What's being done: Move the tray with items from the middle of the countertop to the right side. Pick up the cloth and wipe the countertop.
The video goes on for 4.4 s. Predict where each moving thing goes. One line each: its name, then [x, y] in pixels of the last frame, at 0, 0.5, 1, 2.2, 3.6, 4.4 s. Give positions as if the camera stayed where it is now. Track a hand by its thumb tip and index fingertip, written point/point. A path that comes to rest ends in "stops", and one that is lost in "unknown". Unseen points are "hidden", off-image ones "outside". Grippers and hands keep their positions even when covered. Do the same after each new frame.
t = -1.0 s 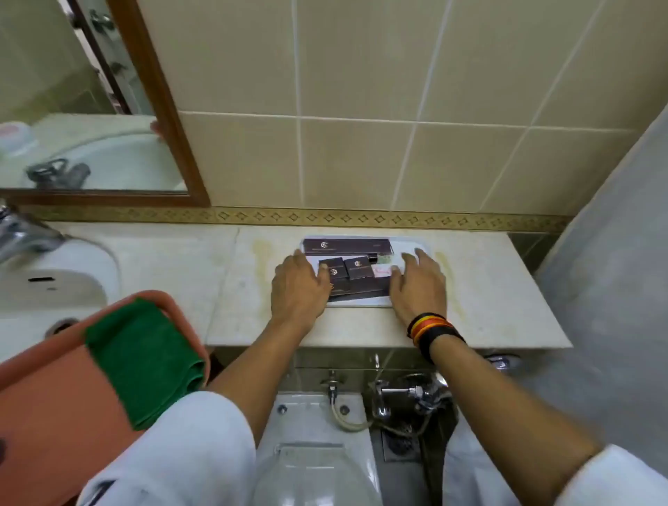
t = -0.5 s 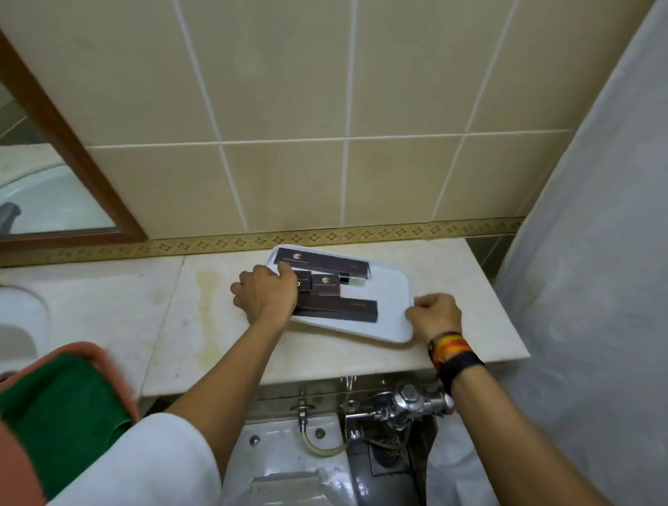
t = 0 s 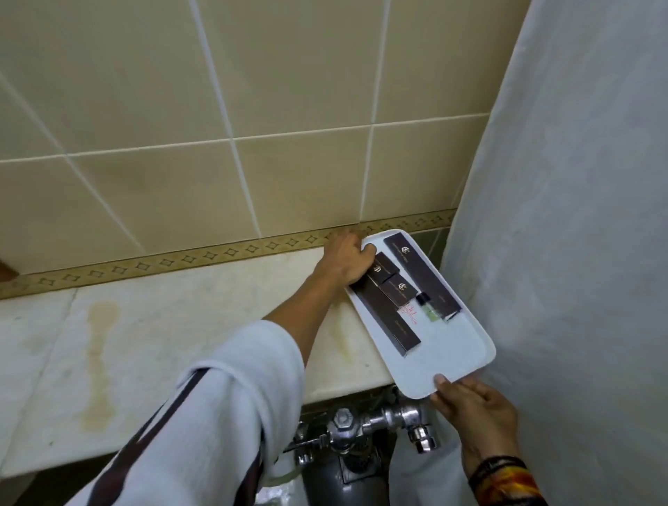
folded green cloth: outside outside outside [146, 386] [328, 342] [225, 345]
left hand: [367, 247]/[360, 250] [339, 263]/[335, 231] [56, 348]/[36, 300] [70, 357]/[83, 347] [203, 348]/[205, 316] [232, 321]/[206, 298]
right hand: [434, 380]/[446, 377] [400, 341]/[418, 316] [159, 363]/[178, 304] [124, 436]/[135, 384] [291, 330]/[305, 299] [257, 306]/[275, 287]

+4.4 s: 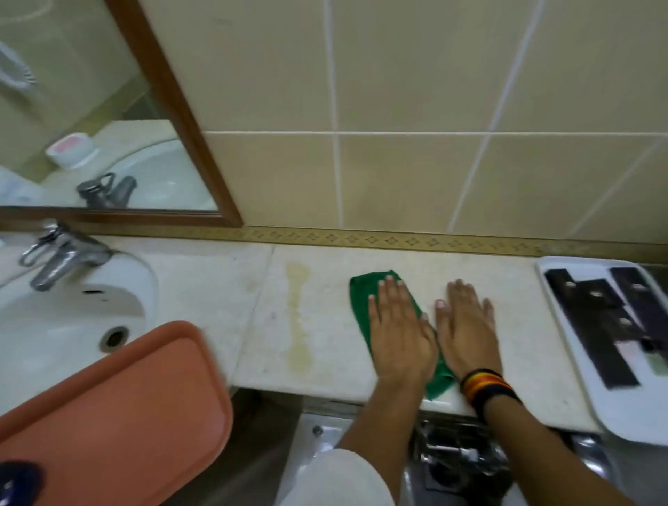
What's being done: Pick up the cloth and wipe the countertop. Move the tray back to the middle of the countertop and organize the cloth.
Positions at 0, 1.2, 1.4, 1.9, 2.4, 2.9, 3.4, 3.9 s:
white tray with toiletry boxes: [621, 342] [621, 342] [621, 342] [641, 358] [482, 313] [407, 314] [403, 319] [403, 319]
folded green cloth: [395, 329] [247, 289] [259, 296] [259, 296] [259, 296] [262, 292] [267, 285] [188, 358]
left hand: [419, 311]/[391, 281] [299, 284]/[280, 265] [381, 288]/[365, 260] [588, 275]/[556, 270] [391, 273]/[394, 297] [267, 280]/[272, 284] [249, 267]/[236, 259] [147, 337]/[140, 315]
right hand: [442, 302]/[452, 285] [445, 309]/[444, 297] [600, 416]/[627, 417] [658, 445]/outside [581, 371]/[580, 351] [449, 322]/[466, 296] [281, 311]/[280, 295] [163, 409]/[174, 385]

